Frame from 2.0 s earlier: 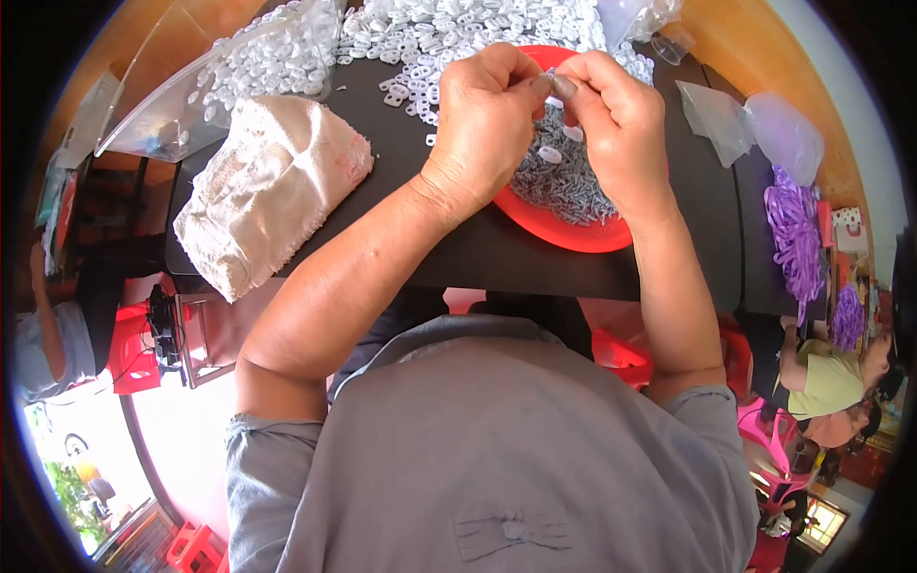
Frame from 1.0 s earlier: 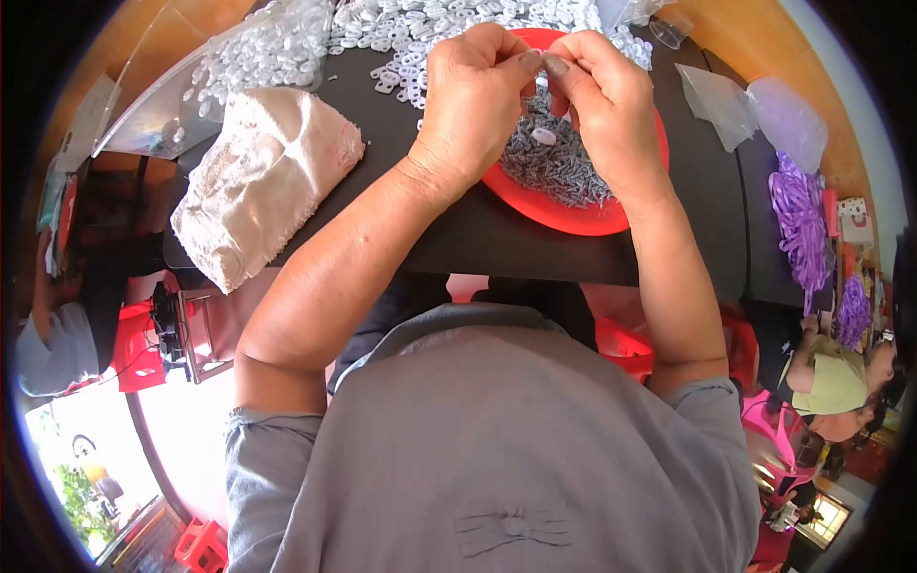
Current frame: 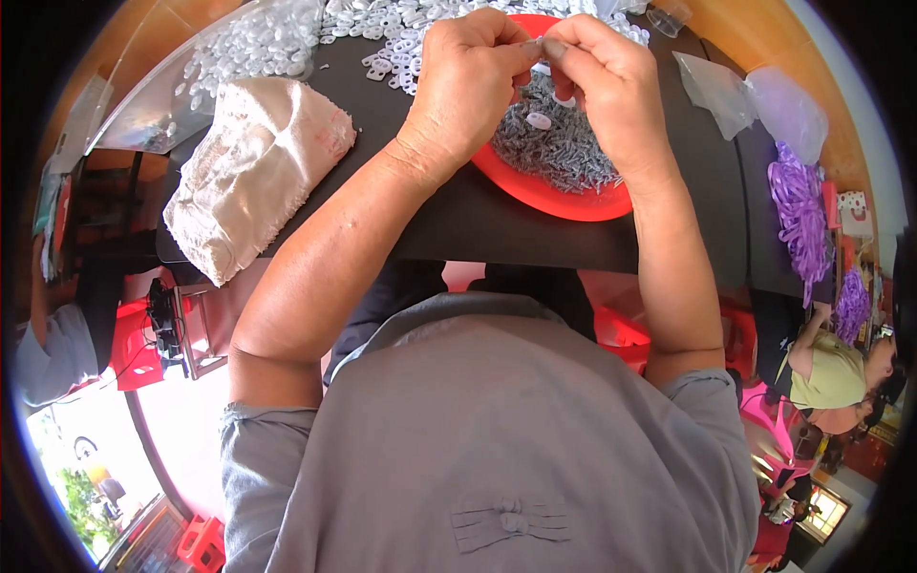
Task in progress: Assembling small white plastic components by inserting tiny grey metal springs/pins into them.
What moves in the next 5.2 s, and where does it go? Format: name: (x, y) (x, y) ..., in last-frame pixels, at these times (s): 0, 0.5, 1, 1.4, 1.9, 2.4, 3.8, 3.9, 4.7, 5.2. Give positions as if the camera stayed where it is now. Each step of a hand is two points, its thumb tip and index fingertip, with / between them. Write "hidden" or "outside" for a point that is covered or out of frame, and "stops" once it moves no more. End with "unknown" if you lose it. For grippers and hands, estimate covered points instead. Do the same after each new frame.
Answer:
white oval plastic cap: (565, 100) (574, 72) (583, 42) (600, 12) (587, 18) (574, 21) (591, 34) (589, 34) (566, 21) (595, 29)
flat white plastic plate with holes: (539, 43) (517, 19) (539, 14) (563, 19) (560, 26) (564, 25) hidden hidden hidden hidden
left hand: (535, 47)/(533, 54) (522, 26)/(518, 36) (541, 12)/(538, 28) (561, 23)/(560, 38) (560, 25)/(556, 41) (561, 23)/(558, 38) (609, 56)/(592, 25) (608, 58)/(590, 26) (598, 35)/(569, 21) (592, 50)/(581, 18)
right hand: (549, 41)/(542, 51) (537, 117)/(557, 112) (577, 48)/(588, 50) (606, 14)/(600, 17) (596, 21)/(588, 20) (596, 17)/(580, 22) (611, 23)/(585, 41) (611, 23)/(586, 43) (592, 20)/(568, 38) (611, 16)/(595, 36)

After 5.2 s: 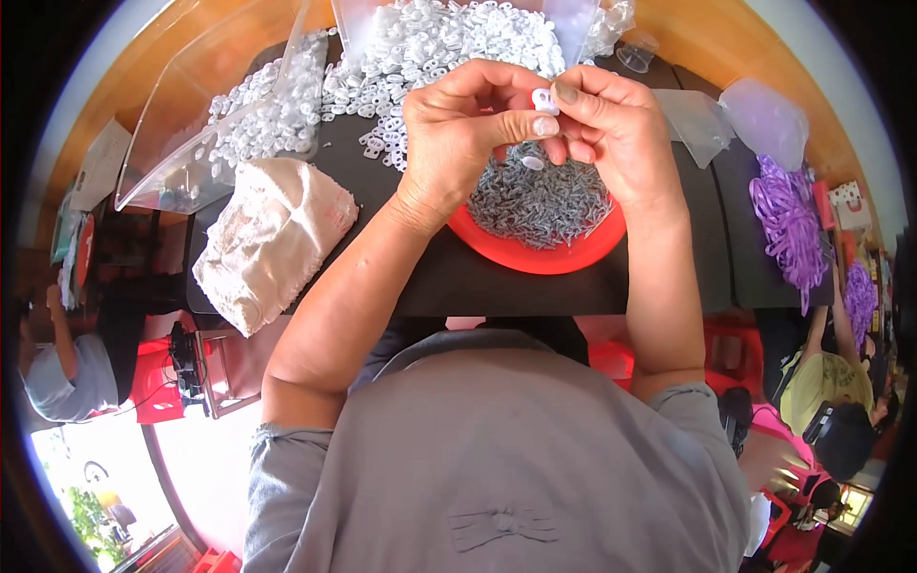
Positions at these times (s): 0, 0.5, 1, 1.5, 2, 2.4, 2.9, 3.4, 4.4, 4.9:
white oval plastic cap: (545, 100) (516, 93) (465, 148) (425, 197) (423, 204) (422, 210) hidden hidden hidden hidden
flat white plastic plate with holes: (408, 185) (408, 185) (408, 185) (408, 185) (408, 185) (408, 185) (408, 185) (413, 183) (470, 154) (506, 138)
left hand: (546, 118)/(535, 87) (536, 103)/(524, 95) (255, 34)/(243, 20) (365, 119)/(365, 102) (441, 203)/(426, 184) (425, 207)/(417, 198) (239, 61)/(233, 50) (411, 191)/(400, 182) (411, 194)/(401, 186) (497, 142)/(495, 140)
right hand: (558, 83)/(547, 104) (543, 87)/(533, 104) (554, 74)/(549, 87) (541, 95)/(545, 103) (531, 99)/(538, 103) (530, 104)/(539, 103) (535, 154)/(546, 146) (541, 197)/(541, 178) (523, 153)/(531, 149) (527, 132)/(523, 125)

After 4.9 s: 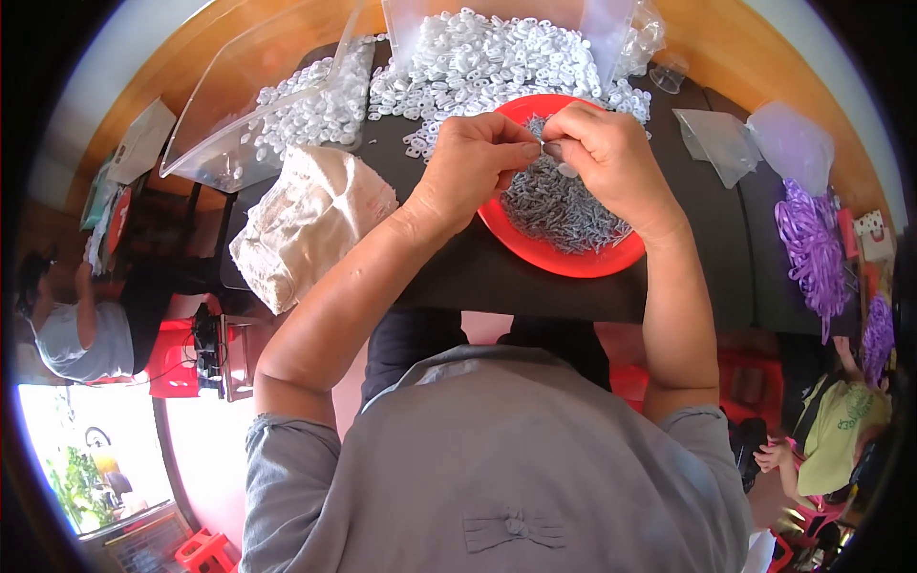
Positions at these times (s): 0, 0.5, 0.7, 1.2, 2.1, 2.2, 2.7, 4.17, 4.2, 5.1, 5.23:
flat white plastic plate with holes: (543, 146) (544, 123) (542, 123) (545, 124) (540, 122) (541, 124) (536, 120) (531, 117) (531, 119) (523, 119) (524, 120)
left hand: (535, 150)/(533, 148) (537, 124)/(542, 138) (533, 122)/(539, 133) (534, 127)/(535, 118) (539, 132)/(538, 141) (536, 128)/(536, 138) (530, 120)/(532, 131) (530, 122)/(528, 132) (530, 122)/(529, 133) stops
right hand: (564, 142)/(560, 135) (568, 126)/(563, 122) (566, 124)/(561, 120) (557, 116)/(557, 114) (550, 117)/(547, 115) (553, 115)/(549, 115) (562, 119)/(564, 119) (550, 115)/(552, 113) stops

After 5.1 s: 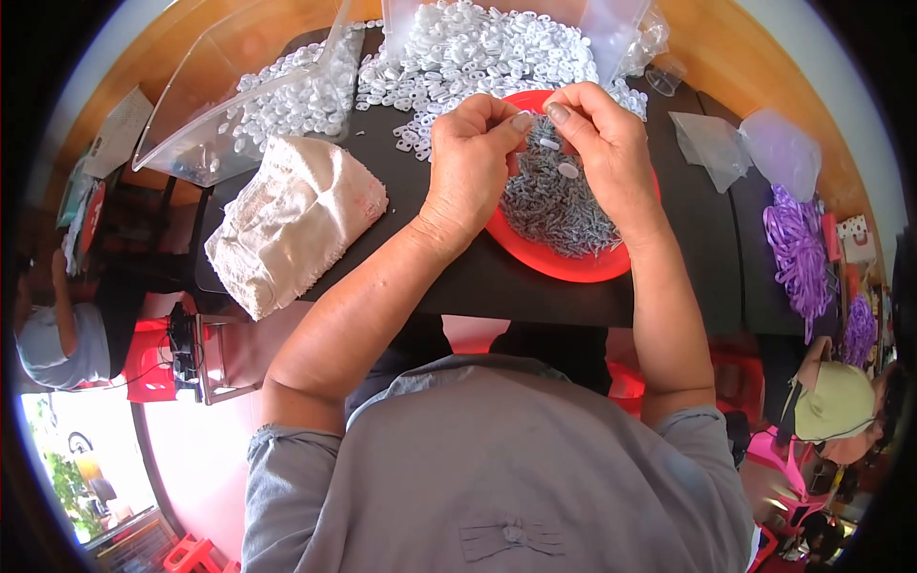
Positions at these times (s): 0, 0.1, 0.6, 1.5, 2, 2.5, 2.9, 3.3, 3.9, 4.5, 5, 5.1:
white oval plastic cap: (567, 169) (567, 169) (570, 159) (575, 140) (572, 125) (561, 121) (556, 129) (566, 144) (559, 157) (561, 145) (557, 163) (556, 162)
flat white plastic plate with holes: (527, 116) (528, 117) (531, 116) (536, 121) (548, 122) (556, 125) hidden hidden hidden hidden hidden hidden
left hand: (527, 116)/(526, 127) (527, 120)/(524, 132) (531, 121)/(526, 133) (538, 123)/(534, 136) (548, 128)/(544, 140) (557, 128)/(550, 131) (560, 143)/(552, 119) (575, 167)/(574, 130) (573, 177)/(564, 150) (580, 173)/(574, 134) (575, 184)/(560, 157) (574, 182)/(558, 155)
right hand: (552, 107)/(554, 114) (550, 111)/(553, 117) (540, 118)/(540, 127) (579, 137)/(574, 142) (580, 114)/(573, 127) (572, 111)/(564, 127) (572, 124)/(564, 143) (579, 133)/(567, 145) (573, 145)/(560, 167) (577, 133)/(562, 150) (572, 147)/(564, 172) (572, 146)/(564, 172)

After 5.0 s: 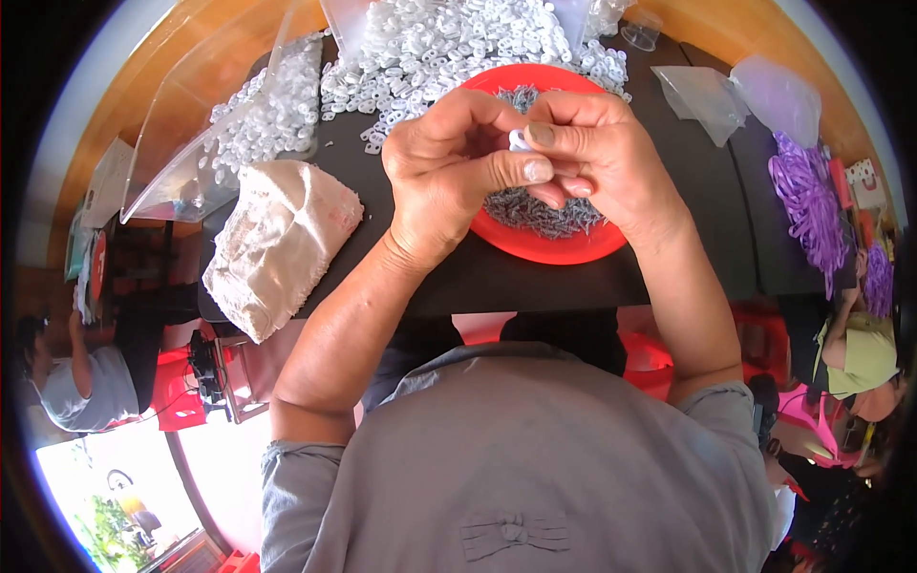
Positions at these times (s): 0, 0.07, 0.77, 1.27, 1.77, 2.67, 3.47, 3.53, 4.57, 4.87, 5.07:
white oval plastic cap: (522, 119) (522, 119) (522, 119) (522, 107) (523, 142) (515, 174) stops
left hand: (542, 160)/(520, 134) (540, 158)/(518, 132) (329, 33)/(304, 24) (419, 53)/(420, 43) (431, 103)/(424, 100) (423, 110)/(418, 113) (518, 93)/(510, 86) (519, 95)/(511, 92) (498, 100)/(504, 111) stops
right hand: (532, 120)/(530, 149) (532, 119)/(529, 149) (546, 105)/(547, 102) (535, 108)/(539, 99) (537, 142)/(544, 133) (552, 130)/(549, 128) (531, 93)/(529, 91) (534, 90)/(532, 87) (532, 100)/(526, 98) stops

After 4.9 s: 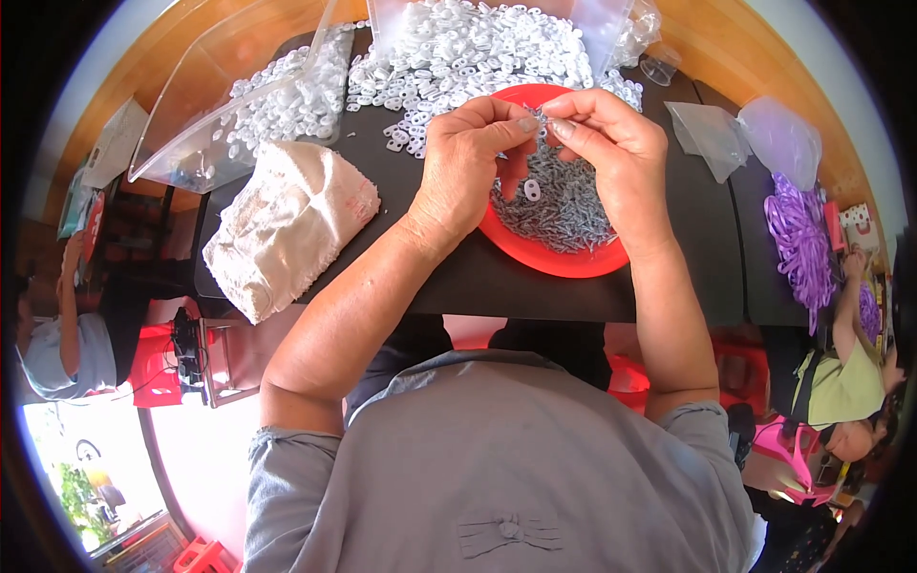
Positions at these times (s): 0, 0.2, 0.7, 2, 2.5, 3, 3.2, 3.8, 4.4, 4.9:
white oval plastic cap: (532, 189) (532, 189) (532, 189) (532, 189) (537, 158) (549, 141) (554, 134) (569, 113) (573, 107) (559, 110)
flat white plastic plate with holes: (534, 117) (539, 120) (541, 125) (512, 116) (516, 110) (531, 85) (538, 87) (537, 97) (557, 114) (554, 114)
left hand: (528, 118)/(533, 129) (531, 120)/(536, 131) (537, 125)/(536, 134) (512, 120)/(510, 129) (515, 113)/(518, 121) (514, 85)/(525, 91) (517, 85)/(531, 91) (528, 95)/(534, 104) (550, 114)/(547, 123) (551, 114)/(548, 124)
right hand: (562, 121)/(552, 112) (561, 125)/(552, 114) (564, 130)/(555, 118) (553, 164)/(545, 155) (549, 169)/(539, 155) (531, 155)/(517, 142) (523, 153)/(515, 137) (573, 115)/(564, 106) (584, 108)/(575, 97) (571, 114)/(564, 101)

